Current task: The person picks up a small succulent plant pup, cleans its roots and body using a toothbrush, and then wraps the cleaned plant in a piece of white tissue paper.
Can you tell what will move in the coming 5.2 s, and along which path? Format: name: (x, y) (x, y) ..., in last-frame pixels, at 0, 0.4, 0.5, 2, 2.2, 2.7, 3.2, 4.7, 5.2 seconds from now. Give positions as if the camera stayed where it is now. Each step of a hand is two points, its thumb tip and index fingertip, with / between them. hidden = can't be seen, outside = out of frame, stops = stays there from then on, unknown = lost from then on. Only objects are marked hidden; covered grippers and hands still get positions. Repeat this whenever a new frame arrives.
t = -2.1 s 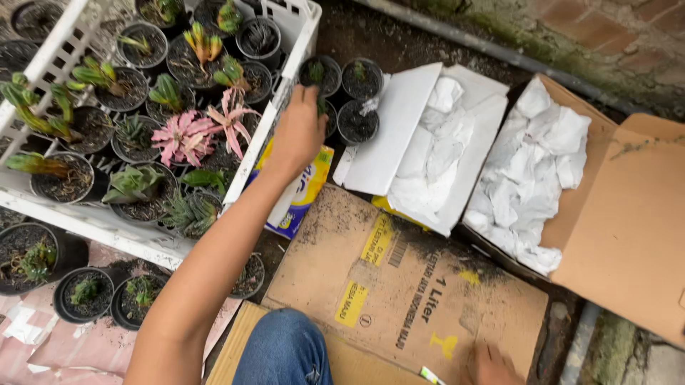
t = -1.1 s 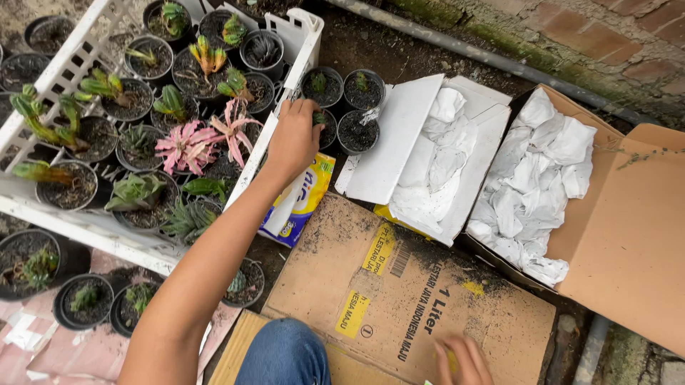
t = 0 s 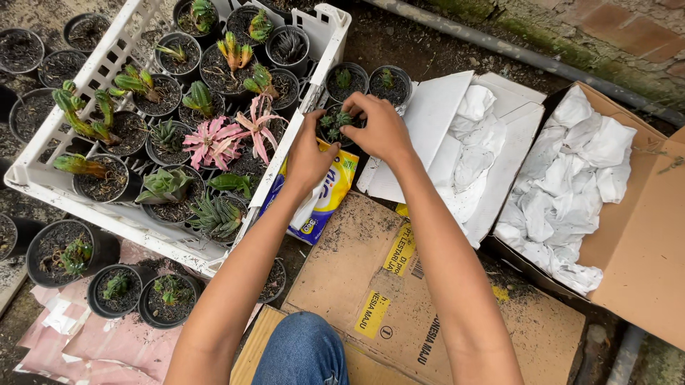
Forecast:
small green succulent pup: (386, 79) (386, 79) (386, 79) (386, 79) (386, 79) (386, 79) (386, 79) (391, 79) (401, 75)
left hand: (337, 148)/(323, 112) (339, 151)/(326, 112) (339, 149)/(325, 107) (338, 129)/(330, 111) (333, 128)/(327, 112) (334, 135)/(324, 110) (335, 141)/(320, 115) (369, 199)/(372, 194) (385, 112)/(386, 68)
right hand: (346, 128)/(344, 112) (351, 121)/(347, 104) (350, 120)/(347, 104) (362, 117)/(359, 101) (360, 115)/(357, 100) (359, 115)/(356, 100) (352, 117)/(347, 103) (389, 88)/(396, 75) (401, 87)/(406, 68)

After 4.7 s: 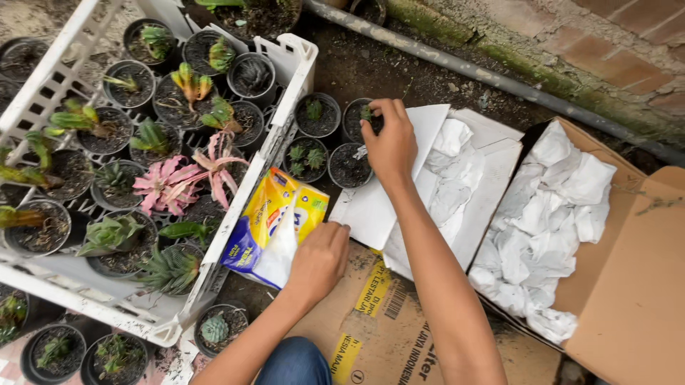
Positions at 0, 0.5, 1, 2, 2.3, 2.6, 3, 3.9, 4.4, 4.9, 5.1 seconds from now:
small green succulent pup: (367, 113) (377, 111) (394, 99) (430, 176) (439, 233) (447, 241) (505, 258) outside outside outside outside
left hand: (343, 238)/(347, 232) (361, 148)/(362, 101) (370, 126)/(370, 90) (406, 179)/(422, 157) (413, 236)/(423, 223) (424, 244)/(421, 232) (492, 283)/(480, 253) outside outside outside outside
right hand: (365, 122)/(372, 110) (377, 122)/(382, 105) (397, 109)/(399, 87) (439, 185)/(450, 162) (457, 245)/(459, 215) (476, 262)/(475, 234) (465, 336)/(474, 322) outside outside outside outside

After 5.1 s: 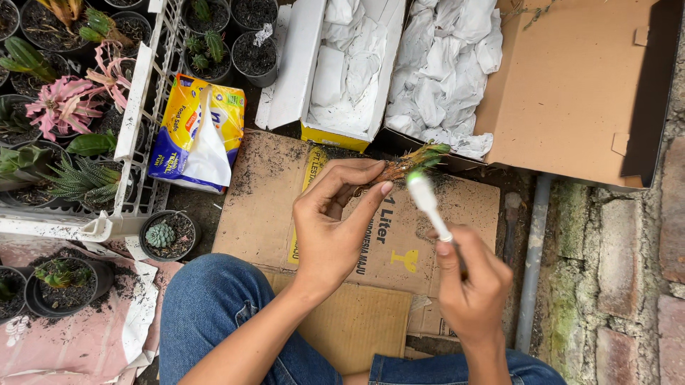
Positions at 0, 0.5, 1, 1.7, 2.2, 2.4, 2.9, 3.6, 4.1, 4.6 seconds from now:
small green succulent pup: (417, 161) (415, 159) (442, 206) (463, 222) (426, 179) (408, 166) (416, 173) (410, 156) (413, 185) (414, 198)
white and yellow toothbrush: hidden hidden (551, 227) (610, 250) hidden hidden hidden hidden hidden hidden
left hand: (387, 187)/(382, 181) (384, 186)/(380, 183) (408, 229)/(397, 227) (425, 241)/(434, 246) (407, 212)/(417, 209) (392, 201)/(396, 189) (396, 209)/(398, 196) (390, 190)/(397, 186) (392, 219)/(397, 209) (394, 237)/(396, 229)
right hand: (442, 244)/(434, 234) (433, 243)/(422, 238) (449, 230)/(462, 208) (473, 240)/(472, 236) (491, 252)/(455, 247) (440, 254)/(415, 261) (445, 250)/(421, 258) (430, 265)/(418, 266) (442, 283)/(426, 277) (446, 284)/(429, 273)

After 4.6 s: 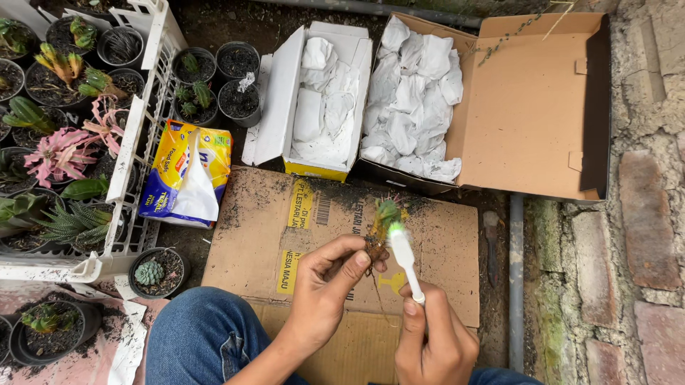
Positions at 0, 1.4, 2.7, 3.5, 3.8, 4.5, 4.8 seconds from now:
small green succulent pup: (384, 220) (393, 231) (381, 208) (387, 204) (382, 201) (373, 197) (375, 204)
white and yellow toothbrush: (414, 287) (440, 299) (415, 268) (417, 269) (404, 280) (390, 279) (429, 266)
left hand: (368, 258)/(370, 251) (375, 267)/(375, 256) (366, 243)/(363, 237) (371, 242)/(369, 238) (366, 239)/(364, 232) (352, 231)/(364, 235) (352, 231)/(369, 241)
right hand: (417, 300)/(404, 291) (436, 315)/(413, 305) (415, 285)/(399, 288) (419, 287)/(407, 282) (407, 296)/(402, 293) (401, 292)/(395, 289) (424, 282)/(408, 284)

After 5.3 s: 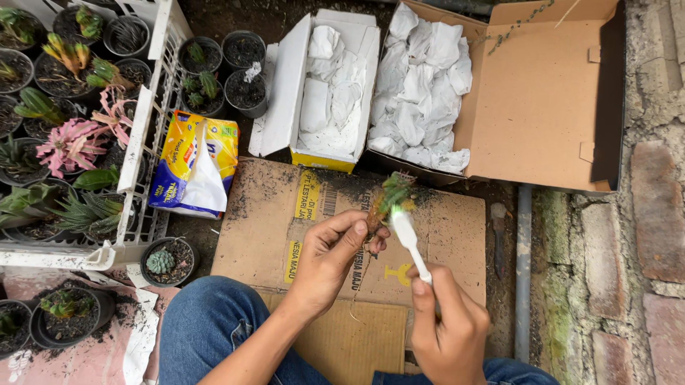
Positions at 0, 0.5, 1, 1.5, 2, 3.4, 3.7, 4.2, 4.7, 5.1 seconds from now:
small green succulent pup: (390, 199) (395, 205) (395, 203) (385, 191) (405, 191) (384, 181) (385, 182) (389, 186) stops
white and yellow toothbrush: (421, 267) (431, 276) (427, 272) (401, 274) (423, 260) (416, 253) (426, 261) stops
left hand: (368, 225)/(381, 230) (371, 230)/(382, 231) (373, 229)/(387, 236) (363, 222)/(380, 215) (378, 234)/(383, 219) (364, 221)/(365, 211) stops
right hand: (424, 282)/(411, 278) (433, 288)/(423, 277) (432, 283)/(426, 271) (407, 284)/(401, 277) (431, 274)/(426, 267) (416, 270)/(407, 268) (424, 279)/(406, 275) (424, 271)/(408, 268) (428, 272)/(414, 268) (426, 272)/(414, 266)

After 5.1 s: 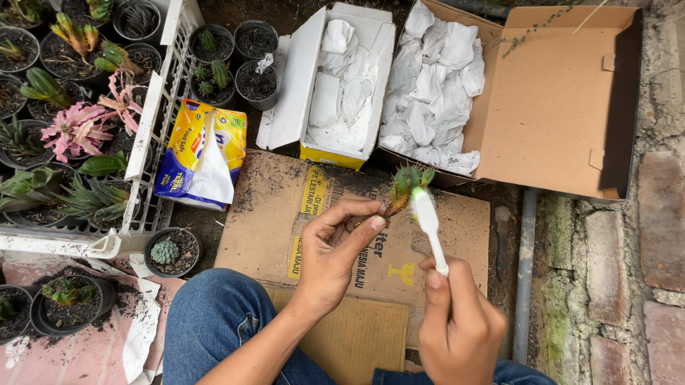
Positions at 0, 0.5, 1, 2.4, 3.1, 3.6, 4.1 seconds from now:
small green succulent pup: (405, 186) (401, 181) (410, 198) (419, 237) (420, 235) (442, 235) (453, 231)
white and yellow toothbrush: (439, 259) (429, 254) (448, 257) (498, 285) (507, 263) (464, 244) (481, 243)
left hand: (379, 222)/(380, 212) (379, 220)/(380, 210) (383, 224)/(384, 215) (384, 230)/(388, 226) (383, 227)/(390, 222) (406, 247)/(411, 237) (409, 254)/(418, 265)
right hand: (439, 274)/(425, 267) (432, 273)/(423, 270) (449, 274)/(433, 267) (490, 310)/(460, 290) (502, 288)/(468, 280) (421, 254)/(429, 262) (438, 256)/(447, 245)

